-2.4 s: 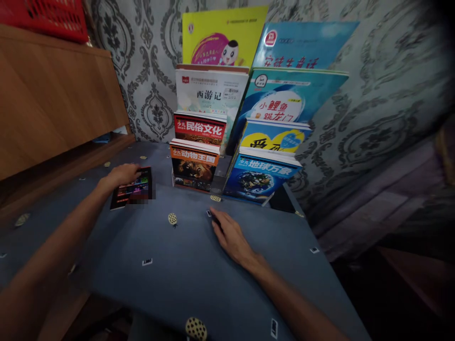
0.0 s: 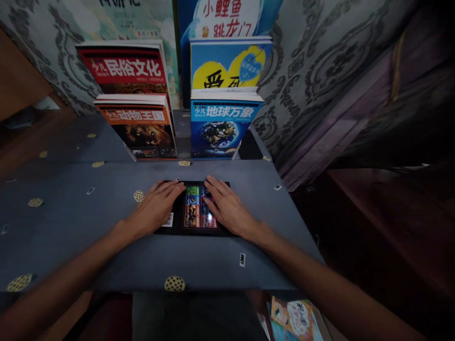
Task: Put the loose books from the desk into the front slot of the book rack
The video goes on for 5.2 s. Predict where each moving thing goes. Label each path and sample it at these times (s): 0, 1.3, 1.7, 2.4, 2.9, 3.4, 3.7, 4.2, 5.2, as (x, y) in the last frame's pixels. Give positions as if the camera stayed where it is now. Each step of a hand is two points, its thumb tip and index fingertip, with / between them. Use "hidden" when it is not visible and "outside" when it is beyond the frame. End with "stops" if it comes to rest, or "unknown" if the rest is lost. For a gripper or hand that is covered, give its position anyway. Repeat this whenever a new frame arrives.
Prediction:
black book with red title band (名胜典故): (192, 207) (183, 217) (184, 214) (184, 214) (183, 212) (183, 217) (178, 216) (180, 213) (176, 210)
left hand: (168, 198)/(184, 190) (170, 195)/(178, 191) (173, 198)/(178, 191) (175, 198)/(178, 190) (180, 194)/(183, 188) (186, 185)/(188, 181) (186, 185)/(188, 180) (185, 185)/(187, 181) (198, 221)/(208, 202)
right hand: (205, 198)/(200, 183) (203, 220)/(204, 221) (171, 192)/(166, 182) (197, 191)/(193, 176) (203, 198)/(198, 182) (188, 279)/(177, 238) (154, 297)/(144, 260) (167, 274)/(154, 245) (224, 188)/(213, 181)

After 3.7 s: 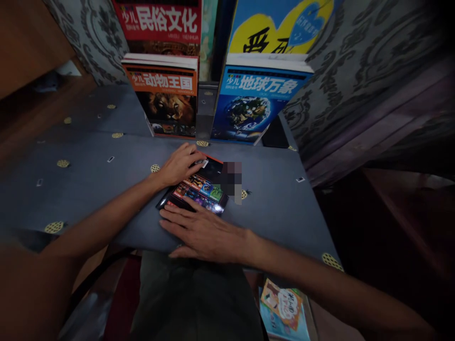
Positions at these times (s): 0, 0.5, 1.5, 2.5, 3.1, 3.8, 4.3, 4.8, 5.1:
black book with red title band (名胜典故): (193, 192) (196, 190) (192, 186) (197, 183) (194, 184) (194, 180) (198, 181) (203, 180) (202, 180)
left hand: (204, 163)/(206, 160) (203, 163)/(205, 160) (213, 200)/(225, 184) (230, 186)/(227, 182) (229, 187)/(226, 181) (210, 165)/(199, 156) (218, 211)/(219, 197) (219, 209)/(217, 201) (221, 209)/(217, 201)
right hand: (168, 257)/(160, 226) (181, 241)/(170, 214) (245, 171)/(233, 163) (260, 162)/(249, 156) (246, 173)/(234, 167) (224, 157)/(215, 157) (229, 177)/(217, 173) (238, 186)/(225, 181) (240, 191)/(226, 190)

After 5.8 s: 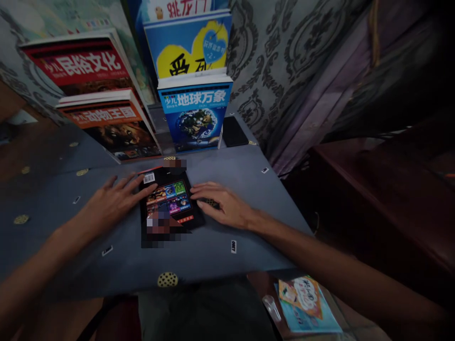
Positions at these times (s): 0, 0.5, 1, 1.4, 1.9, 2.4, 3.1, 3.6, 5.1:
black book with red title band (名胜典故): (169, 202) (169, 199) (175, 201) (170, 165) (175, 208) (180, 208) (179, 207) (183, 205) (171, 208)
left hand: (128, 195)/(157, 186) (142, 200)/(170, 197) (143, 205)/(159, 195) (140, 155)/(141, 163) (162, 183)/(160, 188) (167, 182)/(177, 173) (172, 182)/(183, 174) (191, 206)/(210, 210) (205, 195)/(196, 198)
right hand: (198, 205)/(189, 202) (197, 205)/(188, 200) (198, 196)/(191, 199) (233, 158)/(198, 187) (206, 175)/(207, 174) (212, 176)/(211, 168) (215, 174)/(208, 170) (217, 170)/(211, 167) (222, 169)/(212, 162)

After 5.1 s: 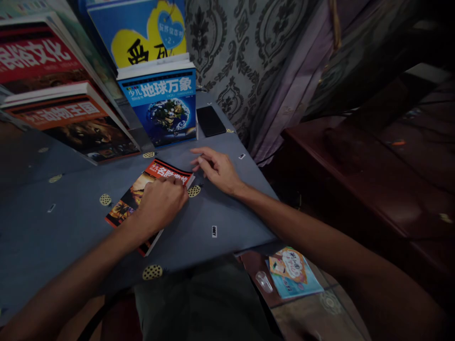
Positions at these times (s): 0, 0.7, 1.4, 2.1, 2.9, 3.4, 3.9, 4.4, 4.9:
black book with red title band (名胜典故): (151, 204) (155, 203) (153, 191) (150, 192) (150, 192) (153, 194) (156, 195) (153, 192) (104, 171)
left hand: (183, 187)/(176, 191) (163, 186)/(165, 182) (153, 195)/(153, 184) (169, 214)/(169, 207) (169, 194)/(177, 184) (149, 176)/(146, 164) (131, 181)/(128, 169) (118, 179)/(132, 172) (61, 157)/(85, 153)

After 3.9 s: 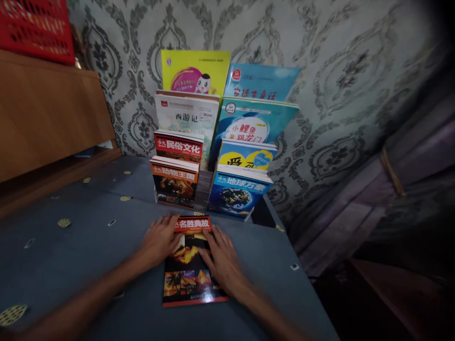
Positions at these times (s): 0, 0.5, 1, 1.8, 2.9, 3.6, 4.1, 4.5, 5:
black book with red title band (名胜典故): (192, 258) (194, 255) (179, 221) (177, 177) (175, 180) stops
left hand: (178, 231)/(179, 217) (179, 230)/(184, 224) (164, 201)/(172, 200) (155, 163)/(164, 154) (150, 168)/(155, 166) (154, 170)/(160, 166) (153, 171)/(160, 167) (155, 174)/(158, 165) (158, 172)/(159, 165)
right hand: (200, 249)/(201, 230) (205, 247)/(208, 225) (200, 218)/(205, 223) (196, 181)/(193, 176) (196, 183)/(192, 178) (194, 183)/(191, 181) (194, 184)/(189, 182) (194, 187)/(192, 189) (194, 188)/(192, 190)

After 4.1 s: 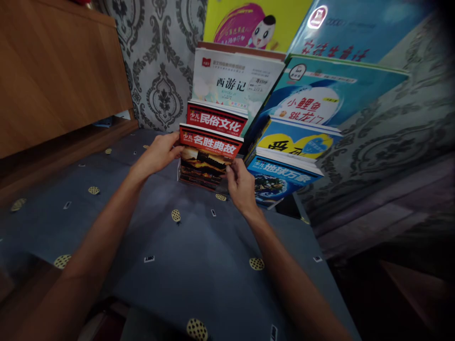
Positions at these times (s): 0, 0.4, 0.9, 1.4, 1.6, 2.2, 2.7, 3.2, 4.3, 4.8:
left hand: (183, 148)/(189, 145) (182, 151)/(187, 142) (185, 150)/(187, 142) (184, 151)/(184, 143) (183, 152)/(184, 147) (183, 153)/(185, 151) (183, 156)/(185, 153) (187, 153)/(193, 125) (189, 154)/(194, 127) (187, 154)/(189, 145)
right hand: (227, 167)/(221, 164) (226, 170)/(222, 171) (224, 171)/(220, 173) (225, 173)/(222, 174) (225, 172)/(222, 173) (226, 171)/(223, 174) (225, 173)/(223, 174) (225, 173)/(223, 174) (225, 174)/(224, 164) (225, 176)/(224, 160)

